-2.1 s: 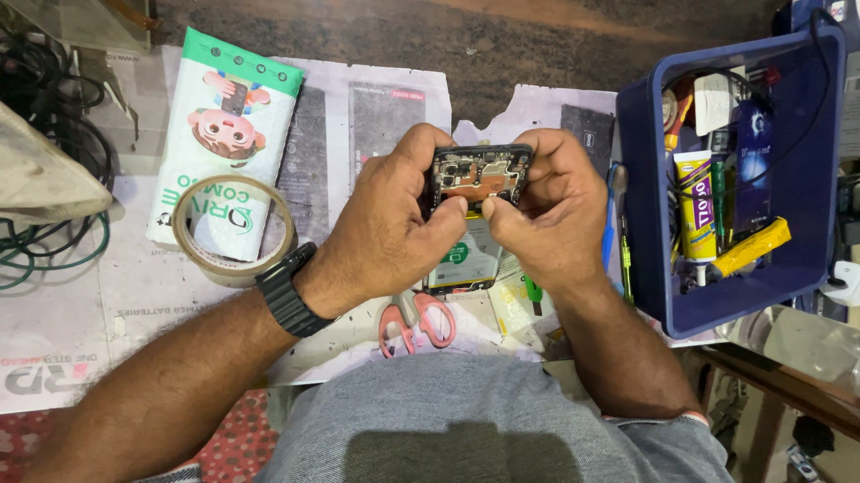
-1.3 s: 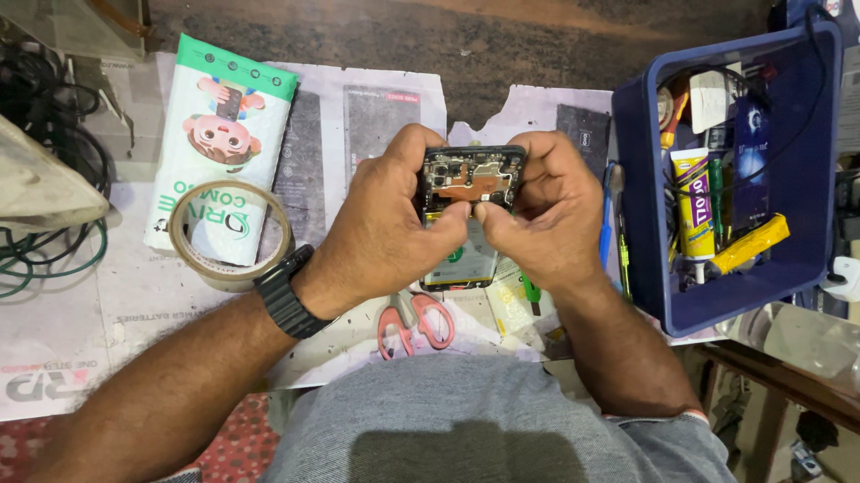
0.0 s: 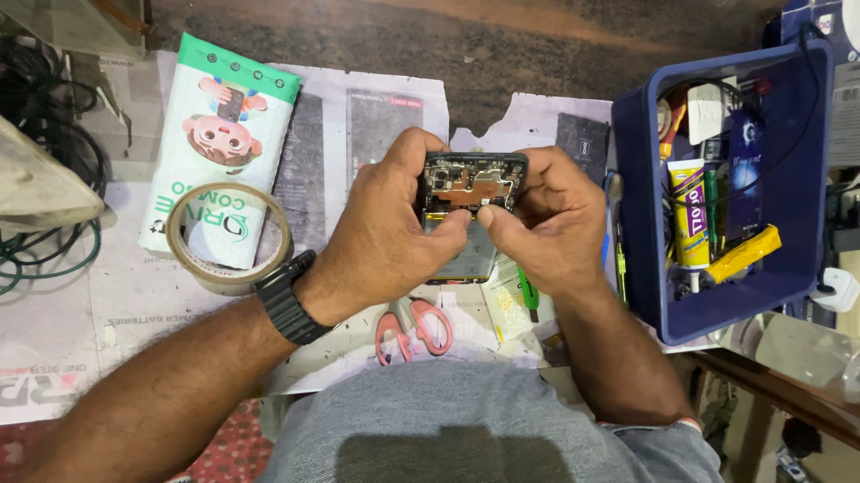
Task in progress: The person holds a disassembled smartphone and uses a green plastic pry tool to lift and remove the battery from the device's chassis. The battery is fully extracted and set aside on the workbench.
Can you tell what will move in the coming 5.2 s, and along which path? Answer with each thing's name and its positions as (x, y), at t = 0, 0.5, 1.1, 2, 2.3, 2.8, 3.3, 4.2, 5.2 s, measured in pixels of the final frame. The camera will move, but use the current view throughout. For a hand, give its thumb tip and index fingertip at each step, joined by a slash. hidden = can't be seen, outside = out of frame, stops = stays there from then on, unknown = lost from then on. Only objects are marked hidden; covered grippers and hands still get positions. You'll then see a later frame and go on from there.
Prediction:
opened smartphone: (466, 219) (473, 218) (453, 179) (431, 157) (447, 179) (447, 197) (448, 196) (427, 157) (423, 160)
left hand: (461, 211)/(444, 169) (468, 216)/(447, 167) (430, 152)/(476, 153) (419, 164)/(467, 132) (433, 227)/(481, 167) (427, 234)/(464, 182) (433, 232)/(464, 190) (416, 163)/(462, 124) (419, 182)/(453, 123)
right hand: (485, 211)/(501, 174) (489, 207)/(503, 174) (477, 201)/(501, 163) (462, 219)/(466, 206) (473, 214)/(482, 203) (476, 216)/(513, 188) (471, 218)/(505, 194) (426, 238)/(473, 169) (414, 235)/(461, 167)

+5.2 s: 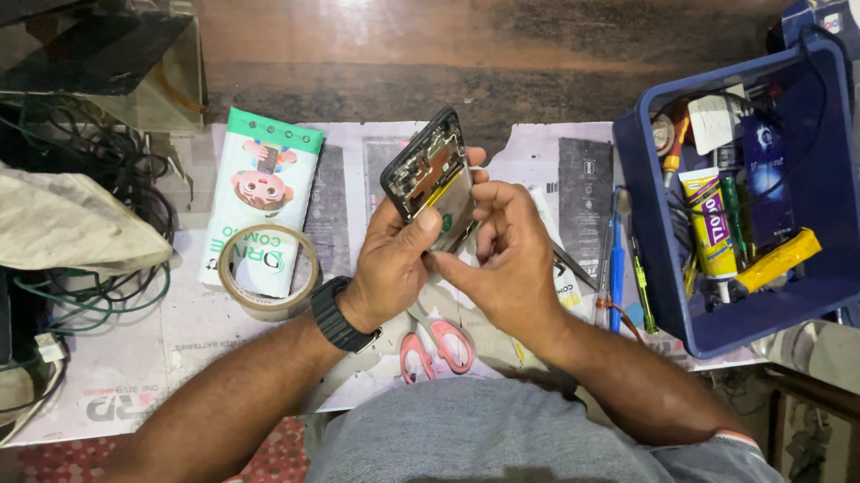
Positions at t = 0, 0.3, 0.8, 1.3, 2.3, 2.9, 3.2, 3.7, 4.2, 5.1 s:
opened smartphone: (435, 192) (425, 187) (424, 194) (408, 189) (449, 197) (466, 213) (469, 212) (484, 212) (470, 233) (470, 236)
left hand: (428, 212)/(459, 157) (413, 202)/(450, 150) (387, 205)/(456, 172) (339, 146)/(433, 136) (442, 210)/(466, 152) (448, 218)/(484, 178) (453, 220)/(488, 189) (460, 215)/(505, 193) (448, 246)/(486, 216) (451, 263)/(486, 218)
right hand: (434, 261)/(473, 195) (426, 261)/(464, 188) (434, 256)/(461, 211) (472, 239)/(482, 219) (476, 261)/(472, 247) (483, 260)/(488, 201) (484, 256)/(502, 175) (498, 229)/(524, 171) (492, 239)/(511, 201) (491, 242)/(495, 219)

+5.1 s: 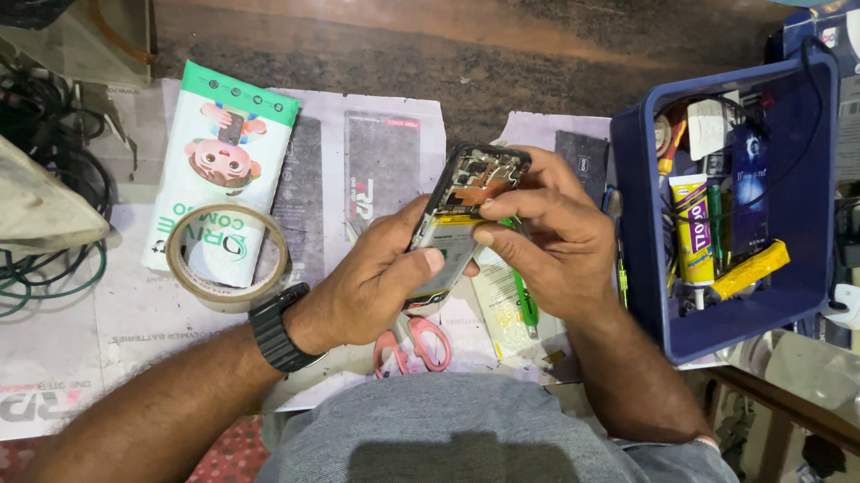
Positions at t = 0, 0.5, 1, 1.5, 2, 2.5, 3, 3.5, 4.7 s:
opened smartphone: (457, 228) (456, 231) (458, 233) (450, 232) (438, 204) (426, 197) (444, 221) (445, 229) (439, 235)
metal tweezers: hidden hidden hidden hidden (553, 253) (553, 253) (547, 247) (552, 266) (511, 251)
left hand: (436, 256)/(475, 210) (419, 256)/(470, 216) (420, 254)/(474, 208) (412, 240)/(475, 210) (410, 216)/(456, 202) (405, 207)/(450, 198) (422, 221)/(460, 205) (432, 239)/(466, 212) (446, 231)/(462, 211)
right hand: (478, 235)/(485, 212) (497, 242)/(519, 220) (503, 237)/(533, 212) (509, 240)/(520, 216) (605, 193)/(637, 187) (505, 305)/(526, 262) (531, 254)/(550, 227) (525, 273)/(535, 245) (499, 254)/(511, 246)

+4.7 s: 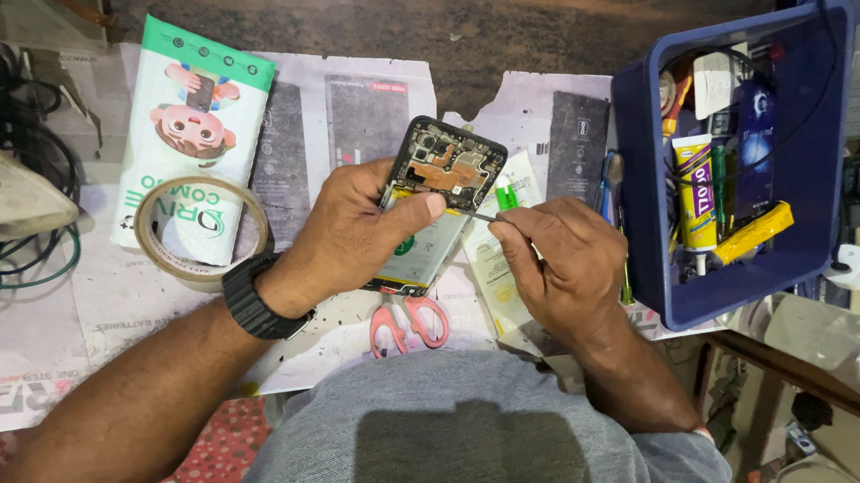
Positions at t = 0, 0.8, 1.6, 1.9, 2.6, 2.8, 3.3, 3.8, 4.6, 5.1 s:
green cutter-style pry tool: (508, 204) (508, 204) (508, 204) (514, 235) (606, 228) (599, 224) (595, 238) (539, 306) (486, 300) (493, 300)
metal tweezers: (508, 223) (507, 222) (584, 221) (577, 225) stops
left hand: (439, 204)/(456, 182) (433, 196)/(450, 183) (423, 200)/(443, 181) (426, 204)/(440, 188) (429, 202)/(447, 193) (433, 207)/(451, 194) (433, 202)/(448, 191) (428, 189)/(443, 168) stops
right hand: (495, 226)/(508, 218) (497, 224)/(511, 221) (569, 224)/(582, 206) (509, 269)/(525, 228) (568, 228)/(591, 212) (553, 223)/(578, 207) (560, 235)/(585, 214) (508, 284)/(502, 259) (463, 282)/(466, 274) (470, 280)/(475, 274)

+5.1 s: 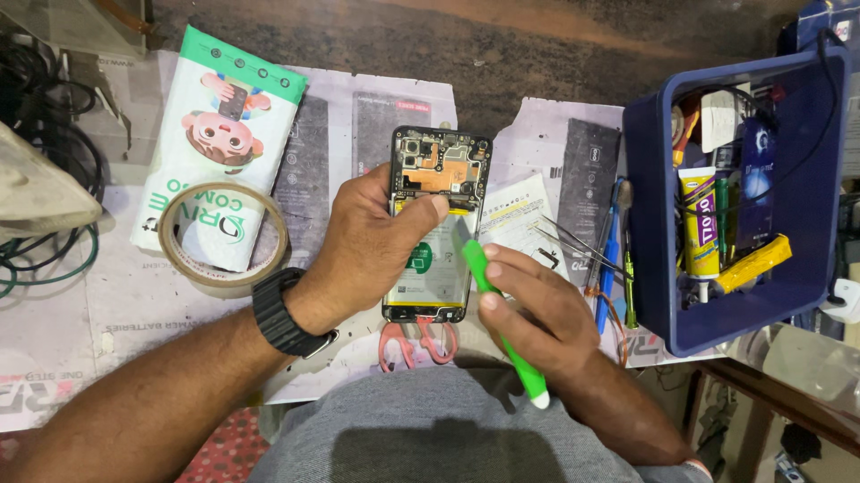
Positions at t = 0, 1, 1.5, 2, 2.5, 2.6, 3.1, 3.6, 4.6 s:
green cutter-style pry tool: (503, 318) (517, 314) (519, 310) (511, 310) (510, 313) (510, 312) (502, 312) (503, 315) (522, 276)
left hand: (440, 202)/(456, 188) (437, 204)/(451, 188) (438, 204)/(453, 188) (437, 203)/(452, 187) (444, 209)/(459, 190) (444, 209)/(459, 190) (435, 205)/(456, 189) (425, 206)/(460, 191) (432, 229)/(464, 200)
right hand: (477, 297)/(484, 291) (487, 283)/(498, 288) (490, 284)/(501, 283) (483, 304)/(490, 287) (477, 297)/(490, 290) (475, 295)/(490, 289) (468, 296)/(480, 287) (470, 297)/(480, 292) (517, 277)/(542, 224)

